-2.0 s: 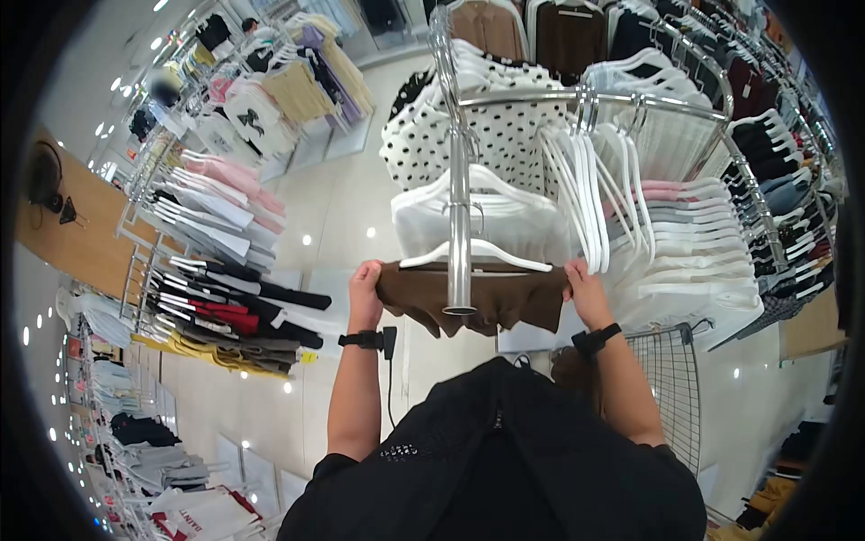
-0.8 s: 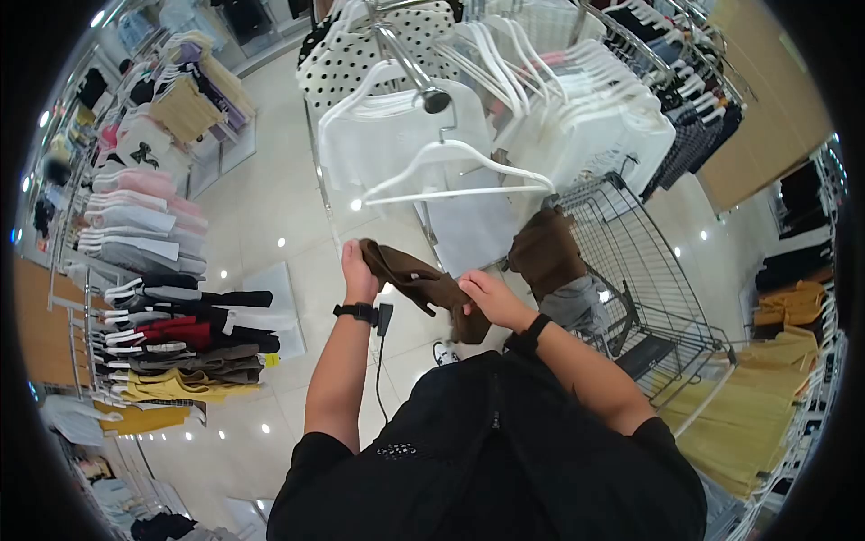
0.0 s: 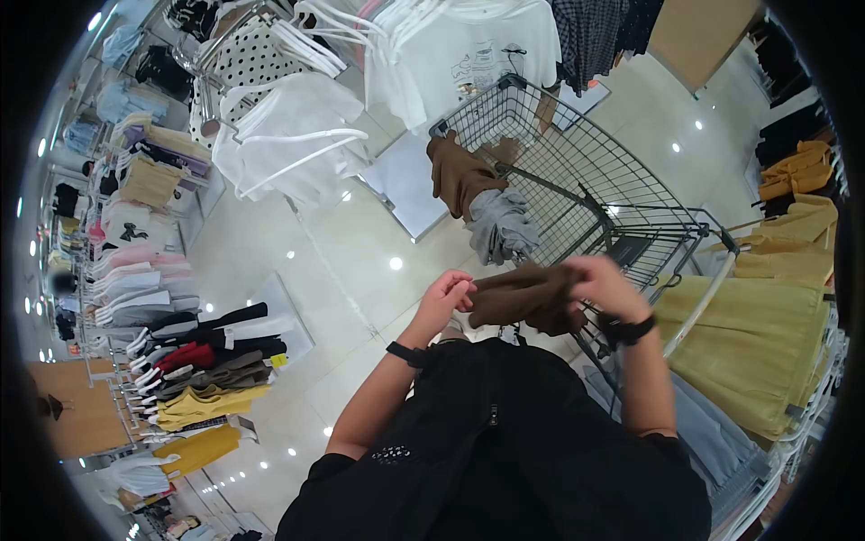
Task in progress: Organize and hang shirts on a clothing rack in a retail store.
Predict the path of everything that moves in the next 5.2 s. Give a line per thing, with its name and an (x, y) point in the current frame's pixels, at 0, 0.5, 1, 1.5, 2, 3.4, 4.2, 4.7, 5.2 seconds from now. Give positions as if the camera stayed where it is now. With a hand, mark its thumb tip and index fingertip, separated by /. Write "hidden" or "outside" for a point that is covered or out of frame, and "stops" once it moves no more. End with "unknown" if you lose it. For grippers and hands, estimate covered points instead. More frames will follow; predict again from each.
dark brown short-sleeve shirt: (520, 295) (542, 288) hidden hidden hidden hidden hidden hidden hidden
white hanger: (300, 146) (300, 146) (300, 146) (300, 146) (300, 146) (324, 20) (295, 48) (276, 51) (303, 45)
left hand: (465, 280)/(472, 281) (398, 374)/(402, 378) (378, 354)/(381, 350) (353, 318)/(358, 319) (355, 328)/(358, 327) (340, 268)/(344, 271) (335, 325)/(340, 326) (326, 278)/(331, 278) (337, 323)/(344, 326)
right hand: (573, 287)/(558, 274) (554, 255)/(561, 250) (431, 284)/(436, 275) (384, 196)/(383, 182) (301, 120)/(289, 87) (356, 55)/(361, 55) (299, 126)/(305, 134) (280, 77)/(294, 80) (295, 84)/(301, 77)

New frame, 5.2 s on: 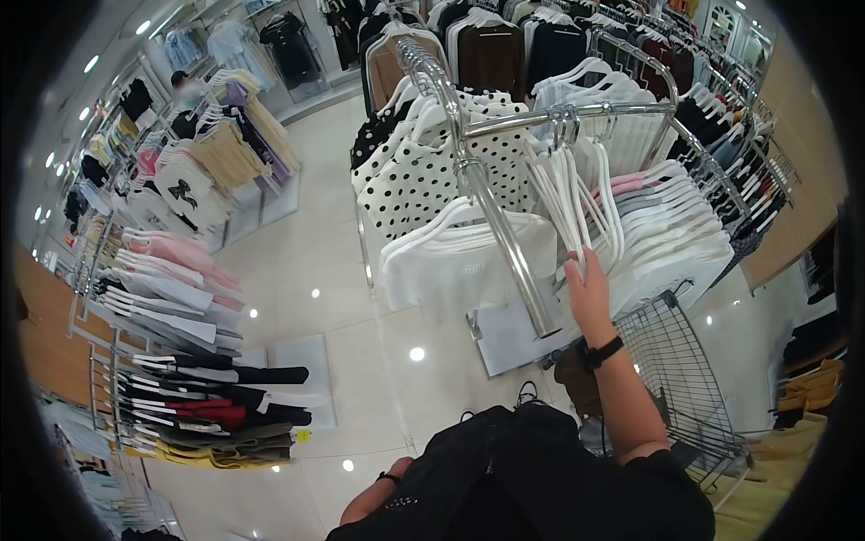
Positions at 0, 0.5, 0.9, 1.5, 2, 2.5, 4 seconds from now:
dark brown short-sleeve shirt: hidden hidden hidden hidden (621, 478) (621, 478) (540, 511)
white hanger: (610, 196) (610, 196) (612, 162) (679, 236) (724, 429) (717, 487) (652, 477)
left hand: (419, 456)/(422, 458) (459, 396)/(460, 399) (484, 401)/(483, 401) (463, 433)/(460, 431) (454, 467)/(453, 468) (514, 471)/(509, 473) outside
right hand: (570, 261)/(572, 252) (617, 228)/(627, 205) (618, 204)/(615, 190) (652, 304)/(655, 297) (699, 427)/(703, 418) (691, 475)/(695, 468) (610, 522)/(609, 509)

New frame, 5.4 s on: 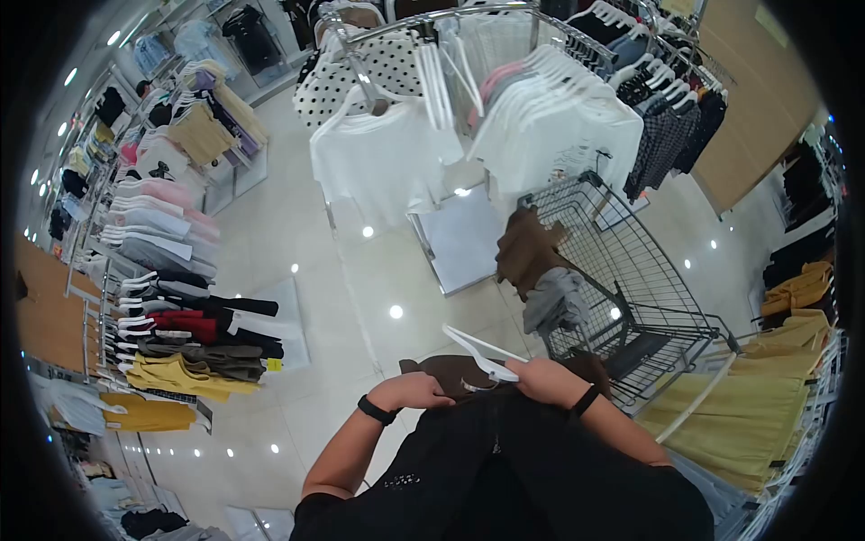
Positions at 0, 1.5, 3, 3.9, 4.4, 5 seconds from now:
dark brown short-sleeve shirt: (453, 376) (452, 361) (433, 290) (392, 173) (393, 180) (401, 171)
white hanger: (489, 362) (534, 265) (416, 247) (373, 128) (376, 130) (377, 118)
left hand: (452, 399)/(440, 399) (414, 364)/(415, 360) (389, 262)/(386, 258) (342, 155)/(342, 146) (345, 146)/(343, 140) (350, 137)/(344, 132)
right hand: (518, 378)/(514, 369) (582, 230)/(544, 270) (426, 230)/(433, 223) (434, 122)/(433, 112) (411, 109)/(412, 102) (480, 66)/(483, 58)

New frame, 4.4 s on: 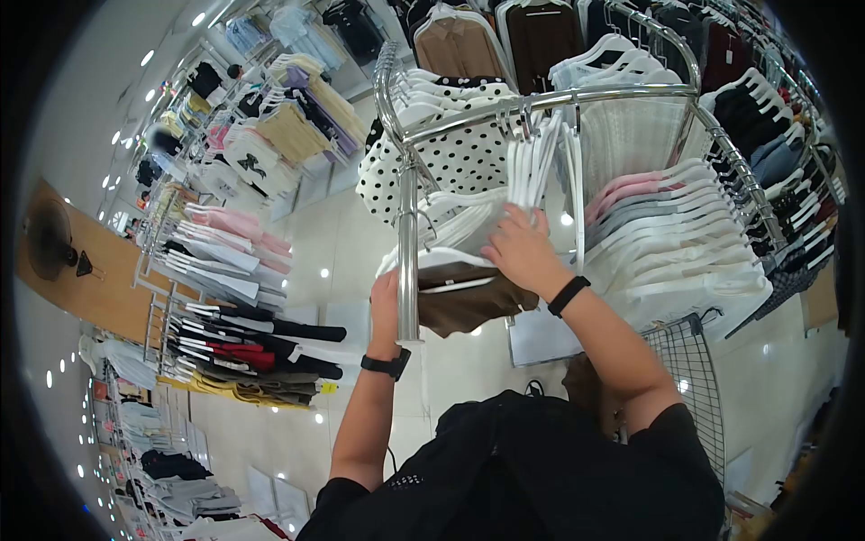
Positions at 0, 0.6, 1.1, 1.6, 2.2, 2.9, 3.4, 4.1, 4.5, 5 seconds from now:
white hanger: (577, 189) (587, 170) (619, 160) (642, 405) (662, 525) (637, 537) (627, 531) (580, 516) (550, 522) (459, 510)
left hand: (403, 279)/(403, 266) (409, 271)/(404, 261) (405, 389)/(408, 386) (408, 446)/(411, 448) (433, 480)/(438, 479) (593, 535)/(584, 526) outside outside outside (441, 521)/(440, 491)
right hand: (491, 252)/(495, 237) (599, 212)/(607, 199) (625, 220)/(627, 224) (621, 431)/(619, 431) outside outside outside outside outside outside

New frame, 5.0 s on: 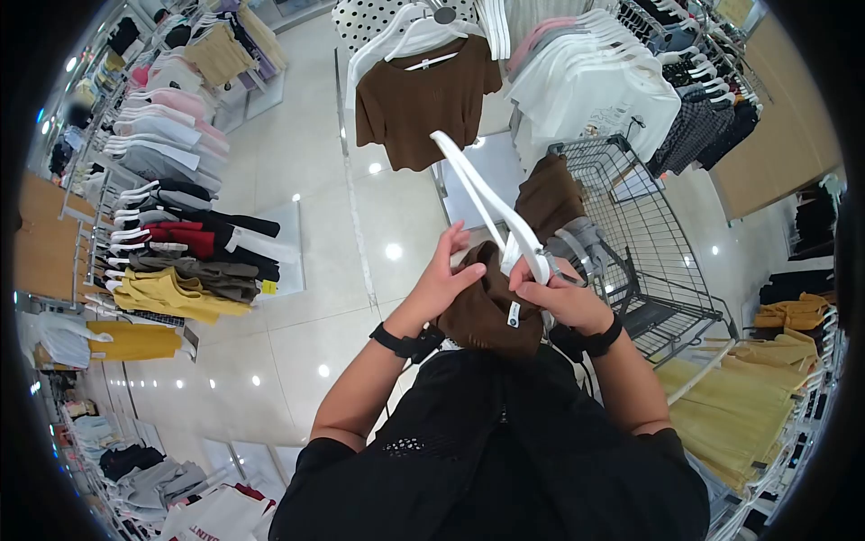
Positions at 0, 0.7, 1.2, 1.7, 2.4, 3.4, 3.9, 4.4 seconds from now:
dark brown short-sleeve shirt: (492, 308) (610, 302) (638, 318) (523, 321) (415, 305) (456, 169) (445, 72) (445, 74)
white hanger: (500, 216) (635, 229) (685, 256) (553, 297) (416, 282) (459, 128) (438, 41) (440, 58)
left hand: (478, 260)/(464, 222) (557, 265)/(558, 269) (594, 275)/(594, 279) (438, 281)/(443, 284) (399, 298)/(391, 290) (407, 163)/(404, 155) (397, 76)/(392, 74) (381, 94)/(375, 84)
right hand: (518, 287)/(513, 283) (638, 258)/(625, 251) (703, 246)/(683, 258) (566, 284)/(562, 288) (447, 277)/(450, 257) (499, 149)/(509, 144) (475, 58)/(480, 57) (497, 71)/(493, 62)

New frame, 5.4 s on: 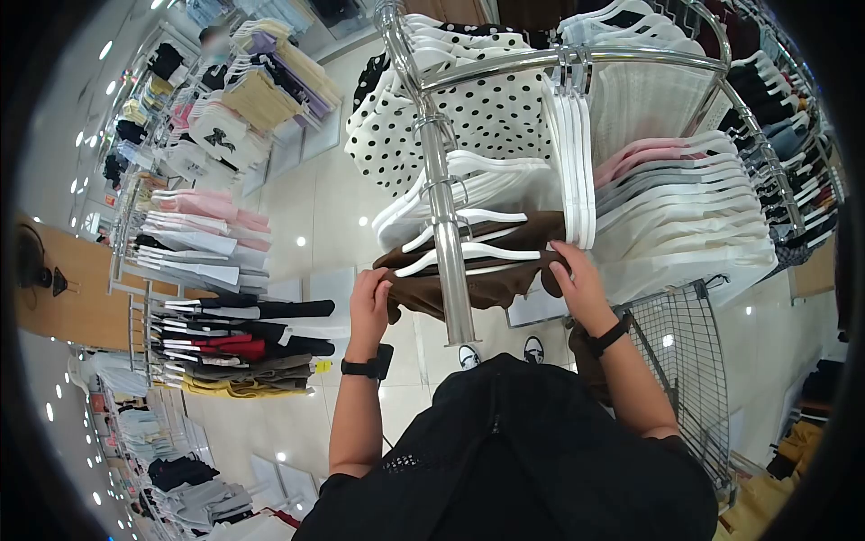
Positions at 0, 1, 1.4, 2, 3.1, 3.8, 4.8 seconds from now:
white hanger: (585, 165) (595, 148) (651, 166) (690, 494) (694, 506) (607, 513) outside
white hanger: (473, 253) (471, 225) stops
gray shirt: (608, 428) (608, 428) (608, 428) (608, 428) (629, 436) (583, 524) (449, 522)
left hand: (388, 279)/(388, 269) (440, 427)/(439, 424) (428, 403)/(431, 401) (431, 453)/(434, 454) (655, 420)/(654, 416) outside (473, 537)/(458, 534)
right hand: (555, 263)/(555, 242) (603, 195)/(602, 199) (660, 230)/(657, 243) (673, 496)/(668, 494) (676, 514)/(673, 513) (596, 535)/(601, 514) outside

